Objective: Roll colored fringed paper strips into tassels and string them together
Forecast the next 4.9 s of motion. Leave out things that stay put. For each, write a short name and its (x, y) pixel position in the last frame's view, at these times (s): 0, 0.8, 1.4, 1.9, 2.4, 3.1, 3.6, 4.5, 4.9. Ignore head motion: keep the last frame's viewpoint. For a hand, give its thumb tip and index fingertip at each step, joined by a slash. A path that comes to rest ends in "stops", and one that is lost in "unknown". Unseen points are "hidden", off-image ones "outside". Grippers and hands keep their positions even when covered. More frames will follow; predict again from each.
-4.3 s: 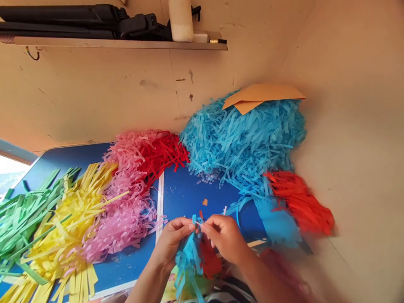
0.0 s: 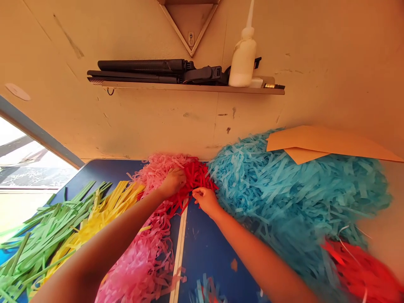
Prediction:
red fringed paper strip: hidden (185, 185) (183, 186) (176, 178) (167, 173) (144, 262) (217, 249) (199, 254) (220, 261)
left hand: (185, 180)/(184, 185) (184, 177)/(186, 179) (185, 180)/(181, 179) (165, 156)/(163, 159) (158, 156)/(156, 156) (127, 259)/(148, 244) (205, 282)/(212, 277) (156, 264)/(165, 239) (208, 268)/(218, 257)
right hand: (194, 194)/(191, 193) (189, 191)/(187, 183) unknown

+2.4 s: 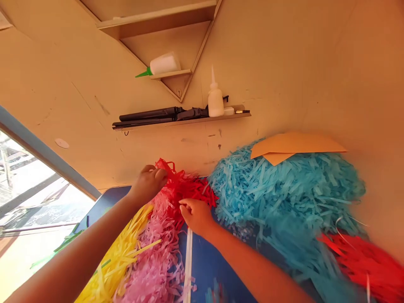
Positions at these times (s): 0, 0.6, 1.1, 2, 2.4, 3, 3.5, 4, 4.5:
red fringed paper strip: (172, 187) (158, 246) (221, 251) (205, 256) (227, 265) (224, 263) (234, 264) (230, 260) (230, 265)
left hand: (164, 174)/(163, 174) (147, 243)/(160, 234) (212, 281)/(219, 278) (169, 268)/(174, 246) (216, 273)/(225, 262) (226, 290)/(232, 274) (228, 291)/(233, 278) (224, 291)/(230, 278) (222, 289)/(229, 285)

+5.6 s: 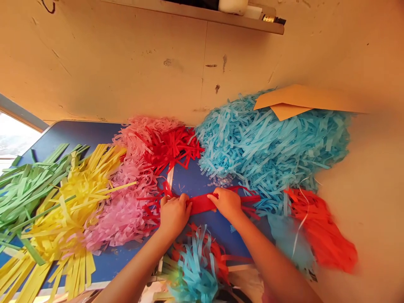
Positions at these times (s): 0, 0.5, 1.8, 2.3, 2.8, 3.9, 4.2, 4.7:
left hand: (190, 201)/(186, 201) (190, 213)/(195, 209) (189, 196)/(187, 196) (195, 205)/(197, 203) (189, 200)/(191, 203) (188, 196)/(184, 200) (189, 199)/(197, 200) (195, 198)/(195, 201)
right hand: (211, 195)/(215, 197) (217, 210)/(209, 207) (211, 193)/(214, 190) (205, 199)/(205, 200) (211, 198)/(212, 200) (212, 196)/(216, 200) (210, 197)/(209, 198) (202, 197)/(204, 198)

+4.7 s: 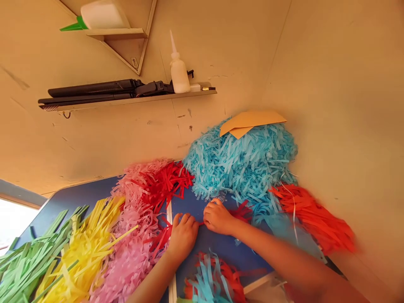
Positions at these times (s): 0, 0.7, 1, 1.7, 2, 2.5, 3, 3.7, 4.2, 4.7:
red fringed paper strip: (201, 223) (204, 227) (205, 228) (204, 225) (200, 223) (198, 237) (189, 250) (180, 260) (202, 244) (210, 247)
left hand: (197, 224)/(198, 227) (192, 230)/(194, 233) (194, 227)/(193, 233) (200, 228)/(205, 226) (195, 222)/(200, 222) (191, 232)/(194, 230) (187, 244)/(191, 240) (182, 236)/(188, 237) (199, 239)/(203, 243) (208, 246)/(209, 244)
right hand: (203, 222)/(206, 222) (216, 221)/(217, 228) (217, 221)/(220, 224) (207, 222)/(209, 227) (201, 220)/(203, 224) (195, 235)/(201, 234) (184, 251)/(190, 245) (208, 209)/(205, 214) (207, 240)/(206, 236) (216, 242)/(212, 238)

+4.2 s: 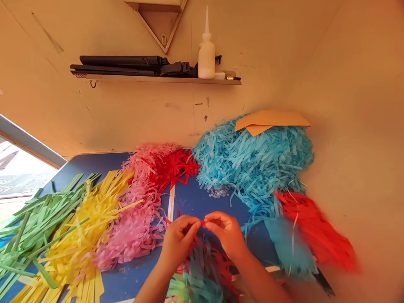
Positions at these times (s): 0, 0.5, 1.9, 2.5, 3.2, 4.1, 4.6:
red fringed paper strip: (201, 227) (207, 232) (209, 231) (213, 230) (218, 236) (221, 235) (218, 228)
left hand: (199, 222)/(202, 227) (207, 230)/(208, 229) (206, 234)/(208, 229) (209, 231)/(210, 230) (215, 230)/(217, 233) (217, 228)/(223, 229) (222, 232)/(219, 232)
right hand: (206, 225)/(205, 221) (213, 228)/(210, 224) (216, 230)/(212, 231) (222, 230)/(219, 231) (221, 231)/(218, 233) (228, 226)/(224, 229) (287, 187)/(286, 189)

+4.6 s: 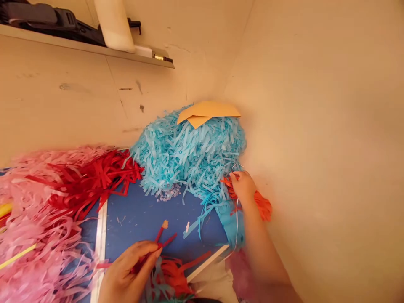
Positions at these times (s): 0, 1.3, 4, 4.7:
red fringed paper strip: (158, 249) outside outside outside
white string: (237, 206) (127, 297) hidden outside
pink paper tassel: hidden hidden outside (127, 287)
left hand: (161, 253)/(161, 252) (121, 292)/(125, 286) outside (139, 258)/(138, 260)
right hand: (230, 176)/(229, 177) (156, 228)/(157, 234) unknown

